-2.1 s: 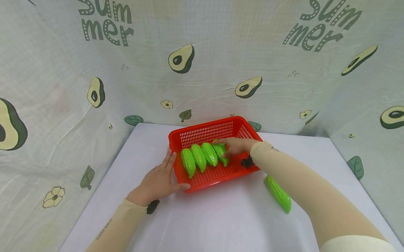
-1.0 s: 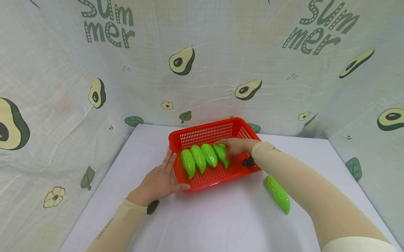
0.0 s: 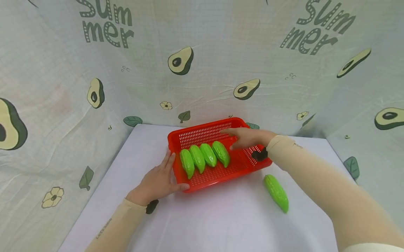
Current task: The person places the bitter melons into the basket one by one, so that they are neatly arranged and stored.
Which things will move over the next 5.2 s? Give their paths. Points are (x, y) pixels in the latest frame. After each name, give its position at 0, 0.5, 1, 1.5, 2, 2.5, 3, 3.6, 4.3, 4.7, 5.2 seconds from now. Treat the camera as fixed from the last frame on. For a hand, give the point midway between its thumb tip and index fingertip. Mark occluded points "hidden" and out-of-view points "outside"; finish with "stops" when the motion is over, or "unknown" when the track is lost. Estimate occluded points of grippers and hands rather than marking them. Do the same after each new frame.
green bitter melon: (276, 193) (276, 193) (276, 193) (276, 193) (277, 192) (277, 193) (285, 192) (301, 161) (251, 135) (233, 139) (231, 144)
right hand: (227, 142) (268, 143) (290, 178) (277, 187) (275, 194) (273, 195) (283, 193) (301, 157) (248, 132) (230, 136) (226, 142)

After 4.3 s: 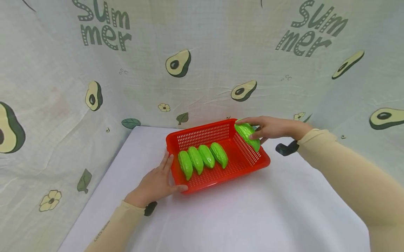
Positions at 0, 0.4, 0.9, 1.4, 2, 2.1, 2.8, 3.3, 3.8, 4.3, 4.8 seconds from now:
green bitter melon: (248, 136) (231, 139) (228, 145) (229, 148) stops
right hand: (246, 133) (227, 137) (224, 143) (225, 147) (223, 151) (223, 151) (224, 149) (223, 148) (226, 139) (248, 136) (286, 151)

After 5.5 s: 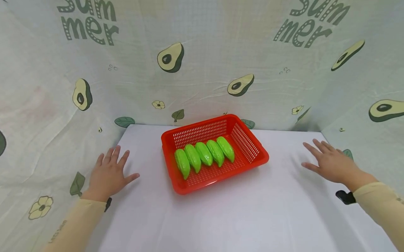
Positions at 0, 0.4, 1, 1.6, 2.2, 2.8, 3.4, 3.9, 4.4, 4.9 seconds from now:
red plastic basket: (213, 152) (213, 152) (213, 152) (213, 152) (213, 152) (220, 157) (215, 156) (209, 151) stops
green bitter melon: (215, 153) (215, 153) (215, 153) (215, 153) (215, 153) (215, 153) (220, 153) (201, 163) stops
green bitter melon: (225, 148) (225, 148) (225, 148) (225, 148) (225, 148) (225, 148) (239, 144) (252, 139) (286, 180) (264, 172)
right hand: (308, 156) (313, 158) (315, 159) (315, 158) (272, 160) (256, 183) (218, 152) (243, 134) (278, 158) (202, 159)

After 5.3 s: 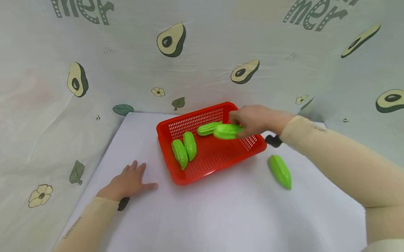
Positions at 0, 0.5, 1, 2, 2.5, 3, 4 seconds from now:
green bitter melon: (190, 145) (190, 145) (190, 145) (263, 152) (301, 156) (293, 155) (293, 155)
green bitter melon: (208, 129) (208, 129) (205, 124) (290, 151) (318, 161) (310, 159) (310, 159)
green bitter melon: (227, 131) (301, 169) (290, 165) stops
right hand: (240, 134) (307, 167) (217, 125) unknown

